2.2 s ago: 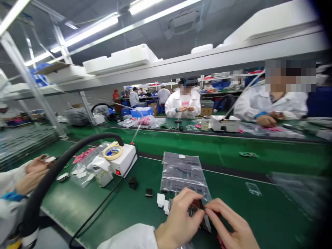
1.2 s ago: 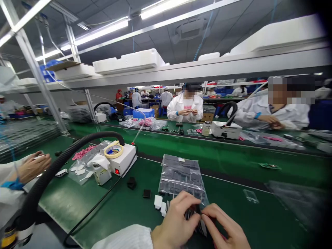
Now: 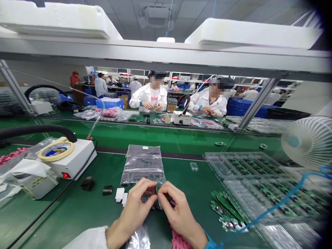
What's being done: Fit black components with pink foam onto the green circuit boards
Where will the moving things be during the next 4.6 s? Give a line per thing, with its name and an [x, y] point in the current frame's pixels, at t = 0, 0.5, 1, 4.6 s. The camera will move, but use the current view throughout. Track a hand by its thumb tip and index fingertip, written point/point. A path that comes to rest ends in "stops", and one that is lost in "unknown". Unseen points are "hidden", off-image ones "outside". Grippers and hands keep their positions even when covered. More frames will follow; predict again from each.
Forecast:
left hand: [155, 193]/[160, 186] [155, 193]/[159, 186] [154, 192]/[159, 186] [159, 195]/[157, 179]

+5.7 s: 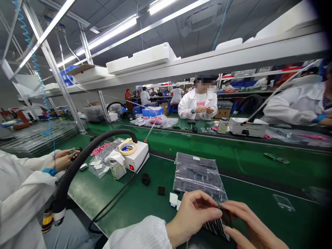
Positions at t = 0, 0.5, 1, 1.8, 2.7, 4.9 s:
small black square component: [226, 216] [226, 218] [226, 221] [226, 219] [227, 219] outside

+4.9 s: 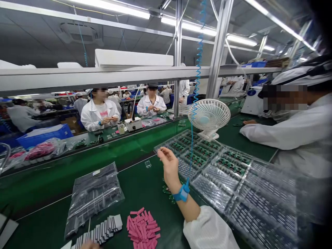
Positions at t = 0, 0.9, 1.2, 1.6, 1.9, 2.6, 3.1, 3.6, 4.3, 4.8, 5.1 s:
small black square component: [158, 150] [156, 150] [151, 158] [149, 158] [125, 186] [111, 210] [109, 211] [109, 216] [113, 221] stops
clear plastic frame: [148, 165] [146, 170] [145, 172] [136, 178] [110, 201] [111, 211] [111, 211] [111, 215] [116, 220] stops
pink foam strip: hidden hidden hidden hidden hidden hidden hidden hidden [124, 213] [118, 214] [130, 200]
right hand: [159, 151]/[160, 149] [155, 155]/[156, 153] [149, 159]/[151, 156] [147, 161]/[148, 158] [123, 191]/[123, 182] [110, 216]/[103, 206] [124, 193]/[120, 191] [151, 222]/[154, 231] [130, 207]/[130, 217] [123, 208]/[121, 219] [134, 197]/[133, 206]

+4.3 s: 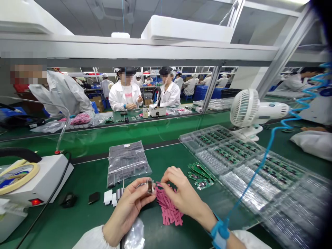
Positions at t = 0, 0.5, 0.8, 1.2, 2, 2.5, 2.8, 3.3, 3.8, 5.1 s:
small black square component: [150, 187] [152, 188] [151, 187] [152, 188] [139, 177] [144, 183] [144, 183] [145, 183] [142, 181] [143, 181]
clear plastic frame: [151, 187] [152, 188] [152, 187] [152, 189] [139, 179] [144, 184] [144, 184] [145, 185] [142, 182] [143, 183]
pink foam strip: [159, 184] [154, 183] [163, 175] [155, 184] [140, 173] [144, 176] stops
pink foam strip: hidden hidden hidden hidden [151, 181] [145, 177] [145, 176] [146, 177] [151, 181] [149, 178]
left hand: [150, 183]/[150, 179] [151, 184]/[152, 181] [150, 183]/[151, 179] [151, 185]/[152, 181] [138, 175]/[139, 171] [143, 179]/[145, 176] [143, 178]/[146, 176] [143, 179]/[146, 177] [139, 177]/[144, 175] [139, 177]/[144, 176]
right hand: [165, 180]/[166, 188] [158, 180]/[158, 187] [168, 173]/[167, 181] [159, 181]/[159, 189] [154, 178]/[154, 180] [145, 175]/[146, 179] [145, 175]/[146, 181] [144, 176]/[147, 180] [149, 173]/[149, 178] [145, 171]/[148, 175]

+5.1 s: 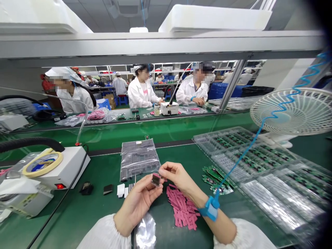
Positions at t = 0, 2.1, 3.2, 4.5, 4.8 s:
small black square component: [156, 180] [144, 169] [128, 233] [124, 240] [138, 239]
clear plastic frame: [156, 181] [145, 170] [128, 234] [124, 241] [138, 240]
pink foam strip: [156, 175] [142, 164] [126, 223] [124, 229] [136, 228]
white square tabbed plate: hidden hidden [136, 229] [141, 229] [155, 225]
left hand: [152, 176]/[156, 174] [140, 164]/[145, 165] [125, 231]/[130, 224] [122, 235]/[131, 230] [134, 236]/[146, 230]

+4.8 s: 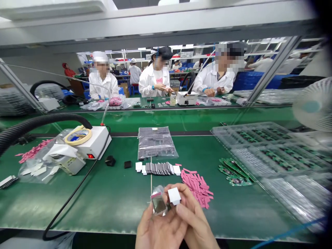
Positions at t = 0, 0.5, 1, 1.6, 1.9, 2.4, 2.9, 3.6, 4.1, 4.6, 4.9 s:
small black square component: [158, 203] [170, 211] hidden hidden hidden hidden hidden hidden hidden hidden hidden
clear plastic frame: [158, 204] [170, 213] [171, 210] [175, 205] [185, 187] [175, 158] [172, 155] hidden hidden hidden hidden
white square tabbed plate: [174, 196] [176, 212] [173, 207] [177, 202] [186, 187] [175, 157] [173, 154] hidden hidden hidden hidden
green circuit board: hidden hidden hidden hidden hidden [232, 185] [204, 157] [171, 152] stops
left hand: [155, 201]/[165, 199] [171, 208]/[172, 200] [172, 208]/[172, 199] [175, 205]/[175, 195] [185, 183]/[183, 173] [174, 156]/[174, 149] [171, 153]/[170, 147] [168, 152]/[165, 143] [169, 153]/[166, 144] [171, 152]/[167, 145] [172, 153]/[167, 146]
right hand: [180, 204]/[171, 190] [184, 225]/[167, 205] [191, 226]/[175, 214] [188, 220]/[176, 214] [214, 199]/[204, 188] [231, 186]/[231, 186] [200, 160]/[205, 164] [178, 150]/[178, 163] [178, 150]/[180, 163] [177, 150]/[179, 164] [177, 151]/[177, 164]

